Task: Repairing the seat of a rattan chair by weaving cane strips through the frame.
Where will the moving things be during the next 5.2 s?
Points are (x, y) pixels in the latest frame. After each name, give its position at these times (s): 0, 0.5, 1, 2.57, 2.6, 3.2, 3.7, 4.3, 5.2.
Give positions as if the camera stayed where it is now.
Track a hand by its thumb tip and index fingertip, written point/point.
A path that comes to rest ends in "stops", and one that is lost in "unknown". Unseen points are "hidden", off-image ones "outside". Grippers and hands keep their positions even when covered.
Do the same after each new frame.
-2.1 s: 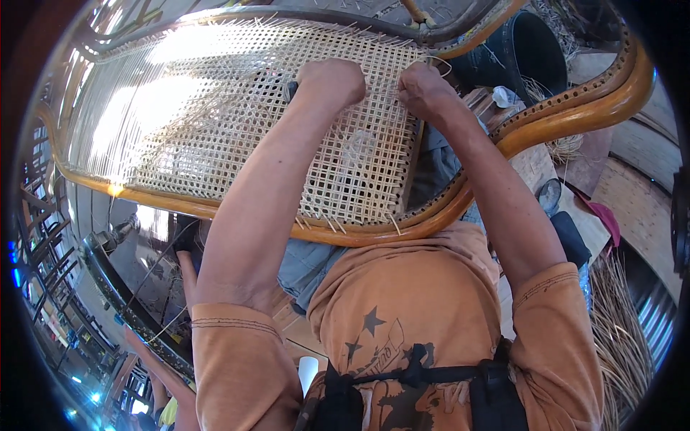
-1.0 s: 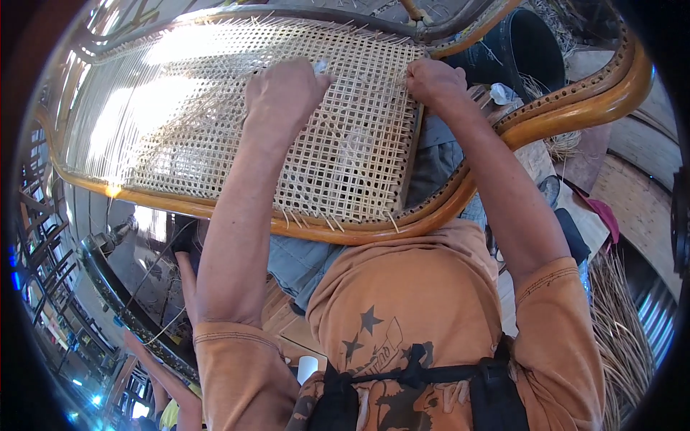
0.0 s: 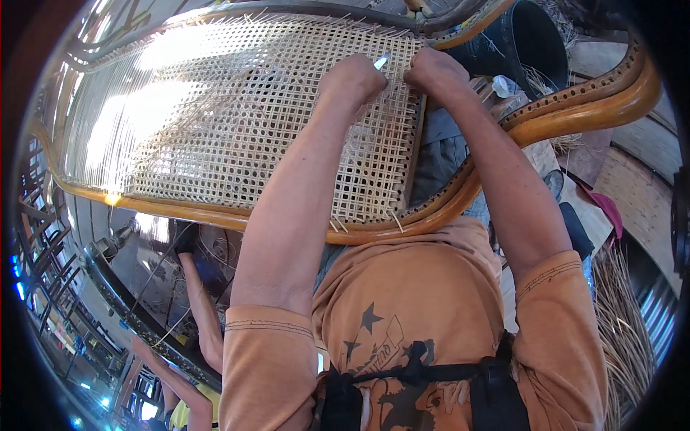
small knife with dark handle: (378, 65) (369, 70) (373, 63) (190, 209) (189, 209) (189, 210) (254, 309) (382, 92) (298, 114)
long thin cane strip: (397, 82) (389, 83) (397, 77) (314, 129) (315, 128) (322, 127) (238, 288) outside (319, 65)
left hand: (372, 83)/(364, 81) (373, 94)/(359, 97) (364, 86)/(359, 95) (209, 211)/(203, 226) (208, 211)/(203, 225) (208, 215)/(203, 229) (250, 306)/(242, 292) (386, 92)/(382, 94) (313, 50)/(330, 73)
right hand: (415, 73)/(415, 67) (402, 77)/(412, 63) (421, 64)/(426, 56) (421, 59)/(424, 57) (428, 56)/(434, 55) (419, 66)/(433, 68) (259, 292)/(263, 281) unknown

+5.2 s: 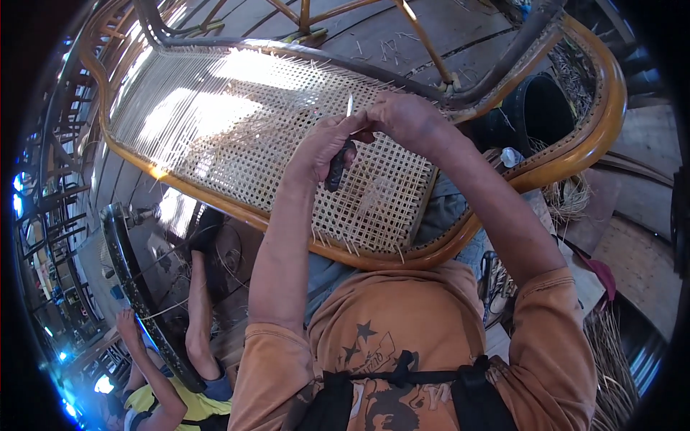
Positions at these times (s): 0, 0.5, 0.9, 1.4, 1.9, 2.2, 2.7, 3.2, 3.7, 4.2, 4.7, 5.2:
small knife with dark handle: (342, 154) (232, 163) (204, 203) (215, 243) (360, 172) (391, 141) (351, 134) (345, 143) (356, 136) (352, 137) (298, 135) (334, 138)
long thin cane strip: (364, 121) (319, 158) (287, 180) (246, 222) (287, 20) (394, 128) (413, 150) (406, 153) (415, 149) (409, 148) (383, 151) (400, 151)
left hand: (363, 108)/(371, 128) (243, 170)/(237, 181) (214, 205)/(215, 214) (231, 234)/(230, 244) (375, 142)/(379, 149) (394, 146)/(388, 153) (388, 148)/(384, 143) (388, 149)/(388, 145) (392, 146)/(391, 144) (394, 148)/(389, 142) (356, 145)/(344, 148) (379, 150)/(376, 148)
right hand: (376, 126)/(372, 122) (395, 146)/(393, 146) (376, 157)/(374, 154) (265, 211)/(265, 208) (310, 42)/(300, 52) (398, 127)/(399, 124) (421, 148)/(423, 148) (414, 154)/(416, 149) (419, 153)/(421, 151) (414, 149)/(412, 147) (397, 128)/(398, 125) (403, 146)/(407, 147)

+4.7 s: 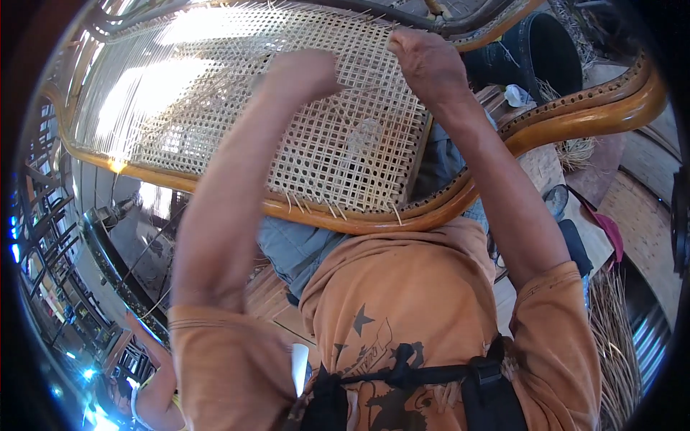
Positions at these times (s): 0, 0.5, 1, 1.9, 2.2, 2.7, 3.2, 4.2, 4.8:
small knife with dark handle: (262, 82) (307, 79) (319, 81) (342, 84) (292, 84) (299, 96) (257, 96) (349, 93) (322, 104)
long thin cane strip: (369, 88) (390, 88) (387, 93) (349, 90) (379, 95) (380, 95) (363, 99) (390, 94) (364, 103)
left hand: (334, 84)/(320, 90) (364, 87)/(360, 86) (366, 95)/(365, 91) (331, 81)/(307, 90) (349, 92)/(344, 92) (357, 101)/(355, 96) (325, 103)/(315, 103) (348, 106)/(332, 117) (320, 116)/(305, 133)
right hand: (384, 61)/(385, 58) (393, 82)/(398, 83) (392, 89)/(398, 84) (359, 83)/(359, 82) (388, 93)/(392, 93) (390, 97)/(394, 94) (390, 89)/(393, 85) (427, 85)/(436, 92) (400, 84)/(410, 77)

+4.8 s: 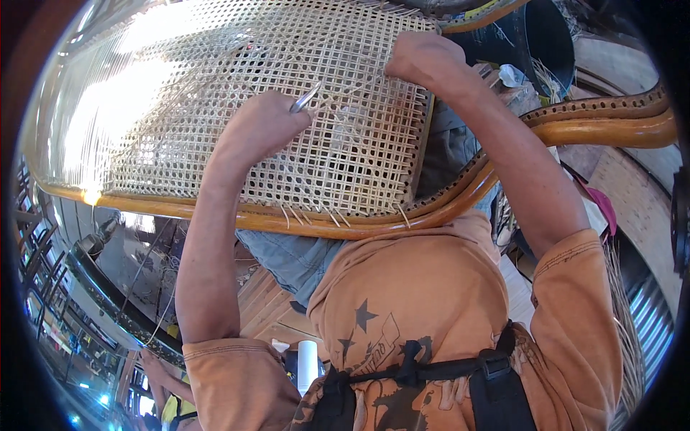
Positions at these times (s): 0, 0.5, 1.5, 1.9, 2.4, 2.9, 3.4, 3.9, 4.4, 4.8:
small knife with dark handle: (303, 101) (342, 86) (353, 61) (350, 63) (251, 123) (200, 175) (182, 210) (174, 216) (135, 272) (196, 243)
long thin cane strip: (350, 94) (367, 81) (381, 77) (392, 73) (328, 102) (297, 123) (279, 147) (225, 192) (233, 190) (236, 190)
left hand: (302, 116)/(287, 136) (343, 101)/(320, 99) (341, 83)/(331, 81) (355, 83)/(331, 91) (259, 138)/(241, 156) (214, 184)/(196, 202) (200, 218)/(189, 230) (196, 217)/(186, 236) (150, 263)/(157, 267) (219, 229)/(226, 228)
right hand: (388, 69)/(397, 59) (391, 65)/(409, 60) (410, 55)/(405, 51) (432, 49)/(430, 42) (403, 55)/(408, 49) (392, 62)/(388, 60) (350, 86)/(350, 82) (269, 158)/(270, 150) (354, 52)/(353, 45) (249, 78)/(261, 72)

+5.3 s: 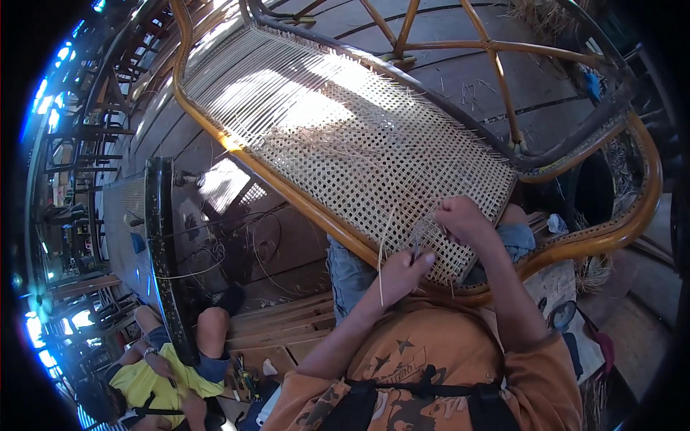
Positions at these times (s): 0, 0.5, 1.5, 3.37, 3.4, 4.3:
small knife with dark handle: (414, 253) (400, 226) hidden hidden hidden hidden
long thin cane strip: (385, 237) (474, 277) hidden (473, 294) (461, 302) hidden
left hand: (436, 260)/(435, 265) (423, 208)/(419, 214) (493, 215)/(483, 211) (406, 254)/(404, 246) (419, 261)/(413, 256) (473, 319)/(482, 308)
right hand: (437, 216)/(440, 226) (489, 300)/(486, 297) (508, 223)/(504, 224) (533, 317)/(532, 316) (527, 325)/(528, 324) (482, 335)/(486, 336)

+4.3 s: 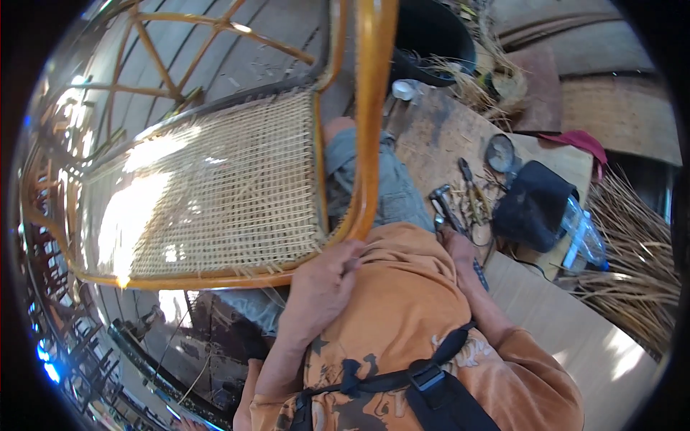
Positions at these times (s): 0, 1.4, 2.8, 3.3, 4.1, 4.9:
small knife with dark handle: hidden hidden (302, 146) (240, 266) (222, 283) (281, 140)
long thin cane strip: hidden hidden (313, 151) (301, 203) (293, 209) (297, 149)
left hand: (353, 261)/(355, 243) (417, 226)/(413, 204) (300, 166)/(298, 173) (250, 270)/(244, 284) (232, 281)/(231, 289) (282, 151)/(278, 161)
right hand: (436, 240)/(443, 237) (437, 243)/(445, 234) (318, 133)/(314, 138) (322, 171)/(326, 173) (330, 169)/(336, 171) (302, 149)/(303, 156)

